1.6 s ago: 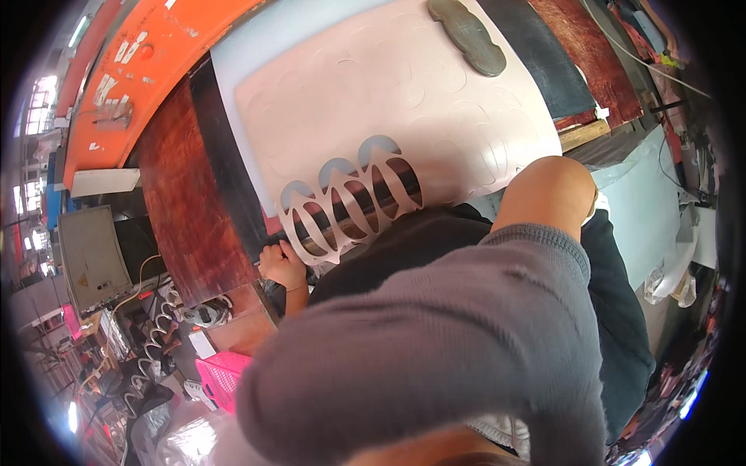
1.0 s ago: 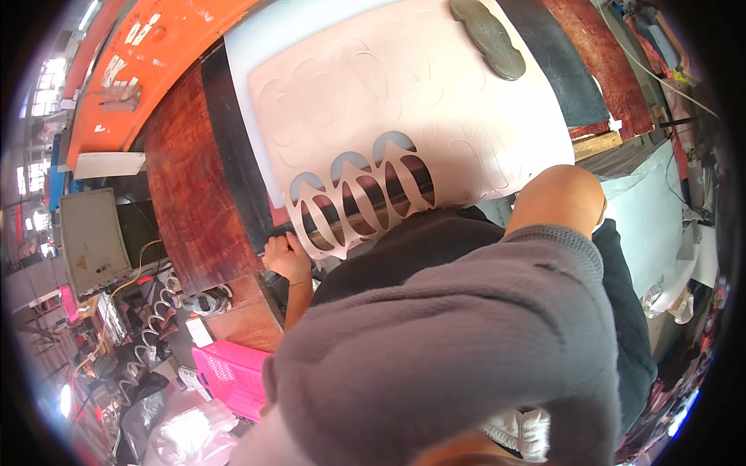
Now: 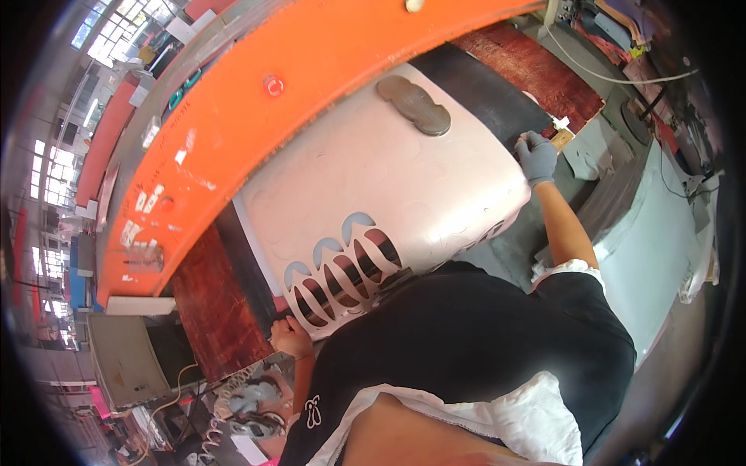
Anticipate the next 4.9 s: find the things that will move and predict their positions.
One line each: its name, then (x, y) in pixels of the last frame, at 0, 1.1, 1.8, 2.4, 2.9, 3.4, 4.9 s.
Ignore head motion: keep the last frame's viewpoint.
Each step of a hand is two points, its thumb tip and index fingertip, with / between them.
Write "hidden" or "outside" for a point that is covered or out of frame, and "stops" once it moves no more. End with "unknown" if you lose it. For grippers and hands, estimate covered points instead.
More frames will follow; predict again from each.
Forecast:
pink die-cut leather sheet: (379, 192) (412, 223) (424, 268) (435, 325) (435, 325) (451, 335) (353, 379)
sole-shaped metal cutting die: (414, 105) hidden (479, 191) (515, 261) (577, 259) stops
red wooden sliding table with cutting board: (361, 181) (373, 191) (390, 196) (412, 245) (408, 254) stops
left hand: (283, 323)/(286, 333) (263, 271)/(262, 279) (303, 337)/(302, 344) (353, 406)/(352, 411) (359, 419)/(359, 423) (352, 397)/(357, 395) (402, 384)/(380, 360)
right hand: (514, 144)/(518, 143) (506, 156)/(509, 156) (547, 226)/(548, 224) (507, 291)/(530, 265) (571, 277)/(587, 256) (559, 307)/(561, 297) (411, 393)/(398, 379)

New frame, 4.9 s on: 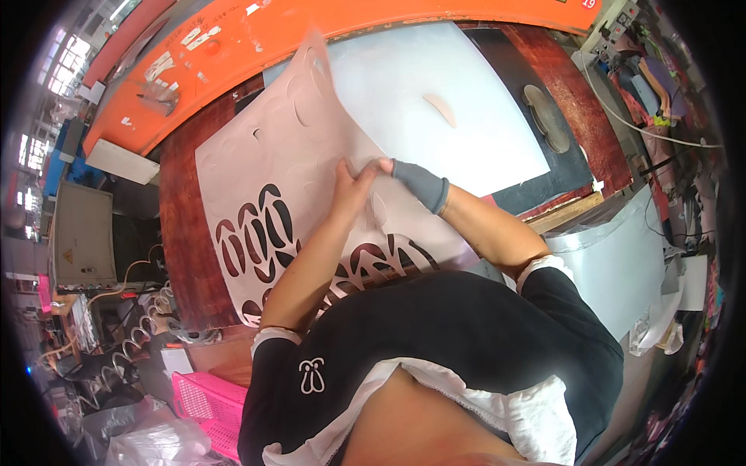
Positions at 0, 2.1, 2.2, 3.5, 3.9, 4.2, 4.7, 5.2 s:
pink die-cut leather sheet: (315, 186) (318, 193) (320, 192) (312, 189) (313, 187) (311, 187) (310, 184) (299, 184)
bunch of pink leather cutouts: hidden (338, 186) (327, 186) (339, 127) (260, 169) (280, 177) (300, 165) (310, 180)
left hand: (373, 164)/(351, 157) (342, 184)/(342, 182) (330, 183)/(332, 181) (342, 134)/(331, 121) (277, 163)/(267, 153) (292, 178)/(280, 166) (303, 156)/(295, 148) (318, 188)/(307, 180)
right hand: (383, 161)/(369, 170) (422, 144)/(400, 157) (419, 142)/(399, 154) (348, 132)/(344, 139) (354, 137)/(346, 146) (335, 136)/(328, 146) (339, 130)/(327, 143) (341, 136)/(324, 154)

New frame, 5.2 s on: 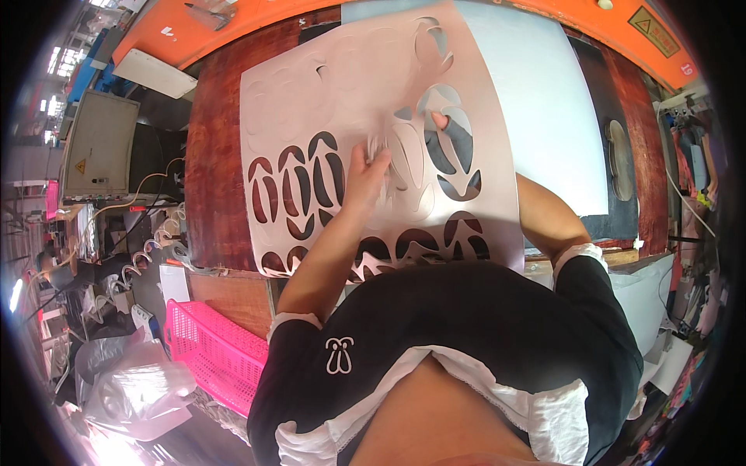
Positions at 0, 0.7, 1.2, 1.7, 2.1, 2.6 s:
pink die-cut leather sheet: (367, 146) (366, 151) (369, 153) (367, 156) (363, 158) (378, 163)
bunch of pink leather cutouts: (378, 142) (378, 149) (377, 140) (388, 140) (401, 143) (341, 173)
left hand: (386, 154)/(373, 140) (387, 165)/(373, 139) (382, 148)/(366, 127) (400, 144)/(383, 125) (412, 159)/(397, 135) (348, 187)/(329, 157)
right hand: (441, 115)/(410, 124) (438, 114)/(404, 119) (431, 122)/(411, 125) (418, 127)/(403, 131) (408, 133)/(398, 138) (475, 143)/(446, 139)

